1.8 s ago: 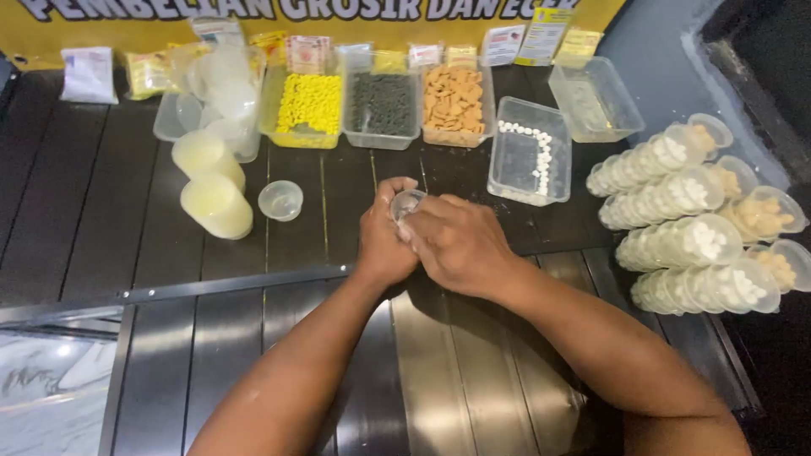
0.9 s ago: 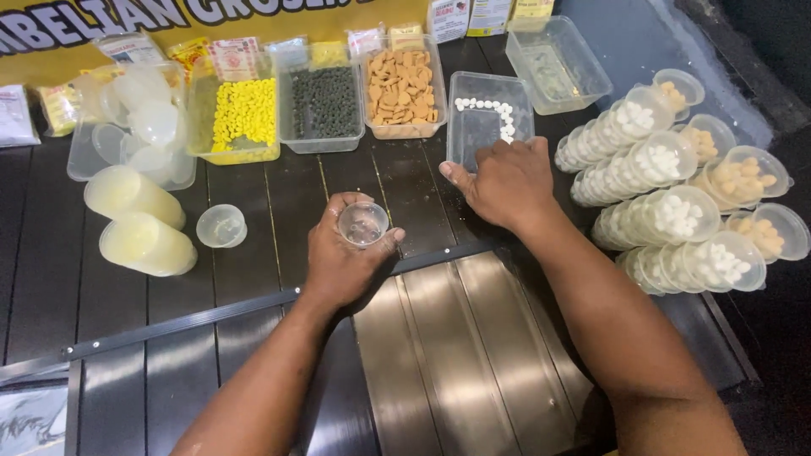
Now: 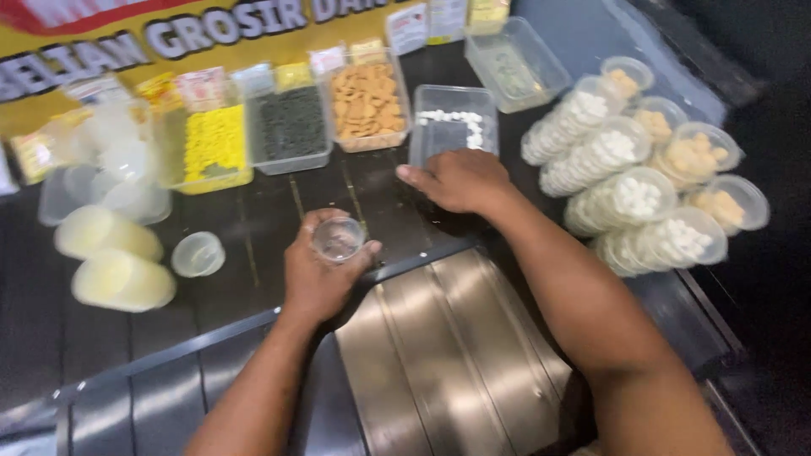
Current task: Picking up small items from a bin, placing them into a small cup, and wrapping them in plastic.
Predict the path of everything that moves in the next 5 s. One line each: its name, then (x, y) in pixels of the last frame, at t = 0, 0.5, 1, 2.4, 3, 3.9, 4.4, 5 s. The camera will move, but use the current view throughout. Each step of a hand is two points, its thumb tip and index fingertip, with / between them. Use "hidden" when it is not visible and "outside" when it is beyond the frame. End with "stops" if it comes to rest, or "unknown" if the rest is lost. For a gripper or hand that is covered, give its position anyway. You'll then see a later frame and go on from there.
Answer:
small clear plastic cup: (337, 239) (340, 241) hidden (357, 253) stops
left hand: (375, 247)/(342, 217) (376, 249)/(344, 221) (384, 265)/(361, 247) (390, 269)/(362, 233) (391, 269)/(364, 235) stops
right hand: (402, 169)/(437, 189) (418, 134)/(441, 174) (315, 257)/(348, 242) (423, 130)/(447, 117) (436, 131)/(458, 131) (382, 185)/(437, 158) (391, 179)/(435, 165) (394, 182)/(431, 188)

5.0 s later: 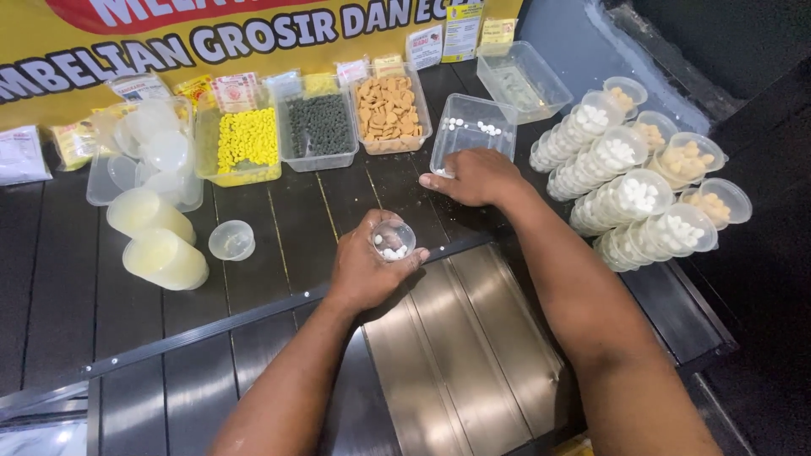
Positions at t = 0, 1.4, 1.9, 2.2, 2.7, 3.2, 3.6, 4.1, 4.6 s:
clear rectangular bin of white tablets: (475, 137) (442, 147) (442, 147) (442, 147) (454, 141) (455, 143) (459, 143) (458, 142) (448, 150)
right hand: (422, 177)/(452, 185) (351, 204)/(365, 224) (342, 219)/(365, 232) (420, 135)/(461, 168) (413, 171)/(442, 180) (415, 172)/(441, 190) (417, 176)/(440, 192) (417, 159)/(442, 188) (367, 172)/(389, 220)

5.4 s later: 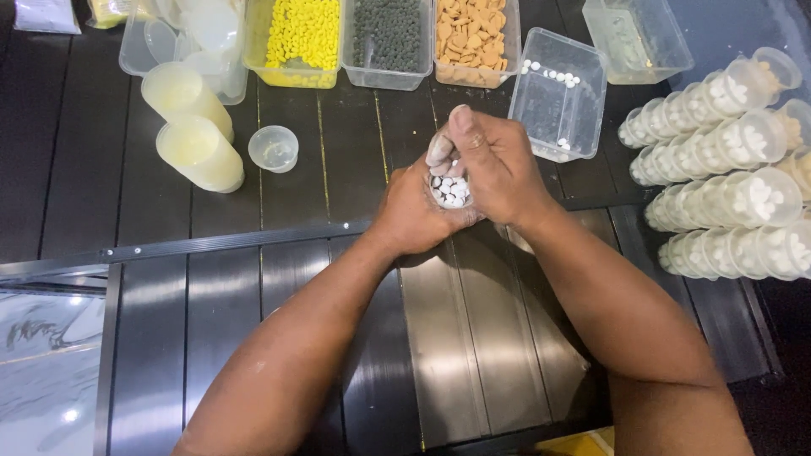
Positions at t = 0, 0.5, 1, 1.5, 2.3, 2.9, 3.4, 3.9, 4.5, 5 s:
left hand: (478, 210)/(457, 168) (489, 210)/(460, 173) (482, 206)/(459, 165) (481, 209)/(461, 166) (481, 212)/(463, 165) (481, 214)/(463, 167) (482, 214)/(464, 166) (488, 214)/(465, 169) (481, 200)/(453, 156) (473, 198)/(448, 151)
right hand: (465, 106)/(434, 159) (495, 96)/(469, 128) (547, 122)/(570, 122) (491, 142)/(563, 131) (483, 138)/(521, 135) (487, 138)/(515, 124) (490, 101)/(515, 145) (469, 112)/(471, 154) (461, 149)/(465, 116) (460, 163)/(454, 154)

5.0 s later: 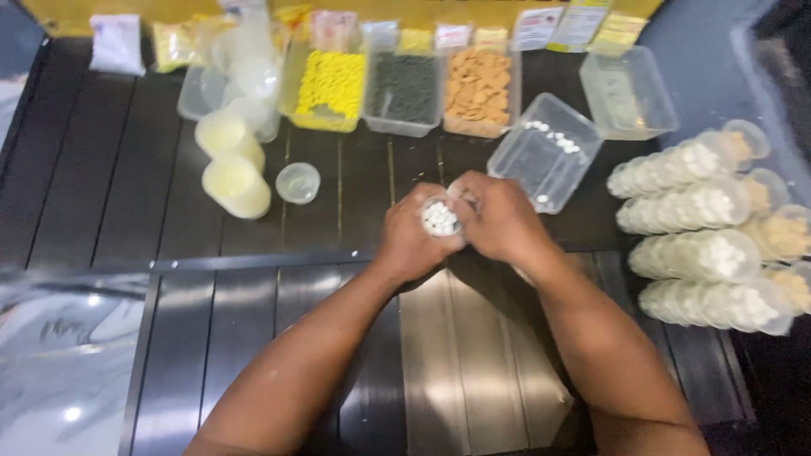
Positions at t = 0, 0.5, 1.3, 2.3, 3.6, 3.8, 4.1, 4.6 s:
small clear plastic cup: (441, 218) (437, 214) hidden hidden hidden hidden (428, 207) (432, 209)
round clear plastic lid: hidden hidden hidden hidden hidden hidden (198, 41) (438, 200)
left hand: (467, 236)/(447, 193) (457, 229)/(443, 189) (432, 219)/(421, 206) (424, 222)/(418, 220) (423, 226)/(411, 195) (425, 220)/(415, 191) (442, 223)/(417, 194) (438, 240)/(427, 190)
right hand: (456, 204)/(452, 195) (458, 200)/(455, 196) (279, 146)/(279, 145) (230, 91)/(206, 76) (221, 83)/(216, 78) (234, 92)/(205, 83) (234, 63)/(235, 59) (451, 211)/(448, 211)

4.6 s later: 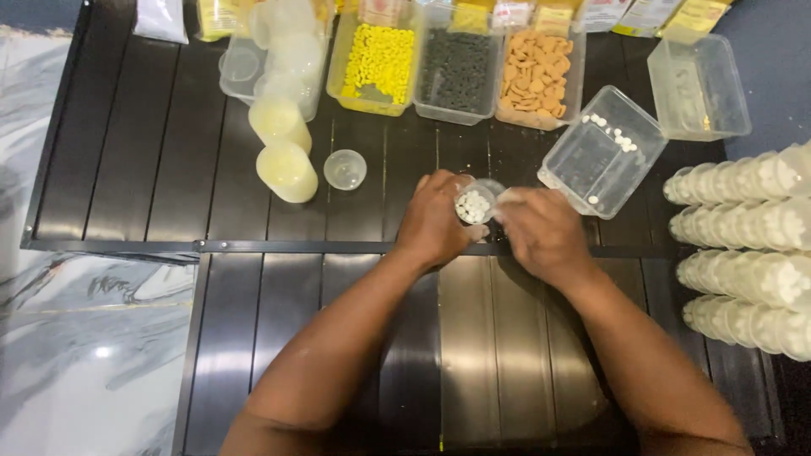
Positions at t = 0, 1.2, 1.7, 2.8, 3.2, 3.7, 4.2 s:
small clear plastic cup: (474, 205) (482, 215) (476, 212) (486, 221) (491, 228) outside outside
round clear plastic lid: (485, 200) (483, 210) (477, 208) (486, 217) (492, 224) outside outside
left hand: (478, 237)/(470, 185) (476, 200)/(476, 180) (479, 192)/(474, 186) (488, 198)/(488, 189) (470, 197)/(480, 201) (492, 207)/(492, 207) (494, 226)/(487, 210)
right hand: (498, 213)/(495, 213) (493, 203)/(478, 186) (487, 209)/(484, 193) (492, 211)/(486, 201) (485, 255)/(504, 226) outside outside

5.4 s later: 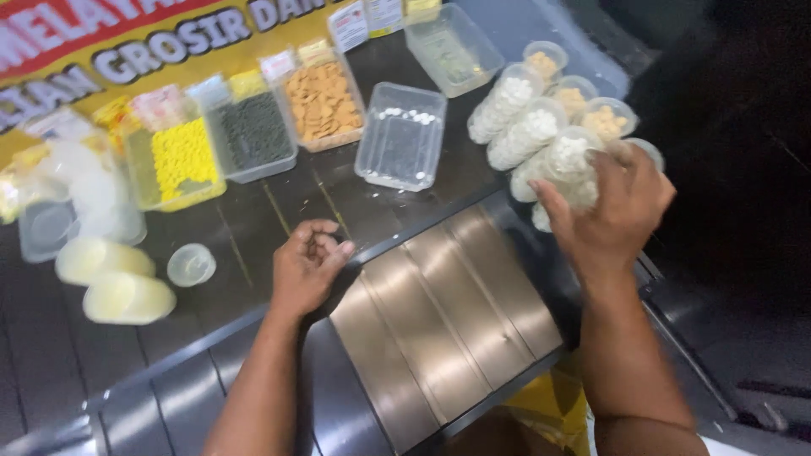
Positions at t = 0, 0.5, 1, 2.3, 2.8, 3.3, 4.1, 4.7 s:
small clear plastic cup: (580, 185) hidden hidden hidden hidden (604, 191) stops
clear rectangular bin of white tablets: (402, 136) (402, 136) (402, 136) (402, 136) (402, 136) (402, 136) (401, 135) (395, 117)
round clear plastic lid: (583, 181) hidden hidden hidden hidden (606, 190) stops
small clear plastic cup: hidden hidden hidden (91, 322) (71, 298) (249, 257) (352, 228) (352, 229)
left hand: (349, 246)/(335, 232) (351, 243)/(332, 235) (294, 228)/(293, 233) (81, 322)/(60, 317) (92, 330)/(4, 324) (287, 266)/(237, 220) (373, 239)/(346, 197) (373, 241)/(347, 198)
right hand: (534, 180)/(594, 159) (447, 203)/(470, 189) (204, 285)/(206, 280) (123, 313)/(139, 302) (99, 307)/(97, 302) (250, 286)/(256, 277) (427, 151)/(436, 115) (434, 123)/(427, 114)

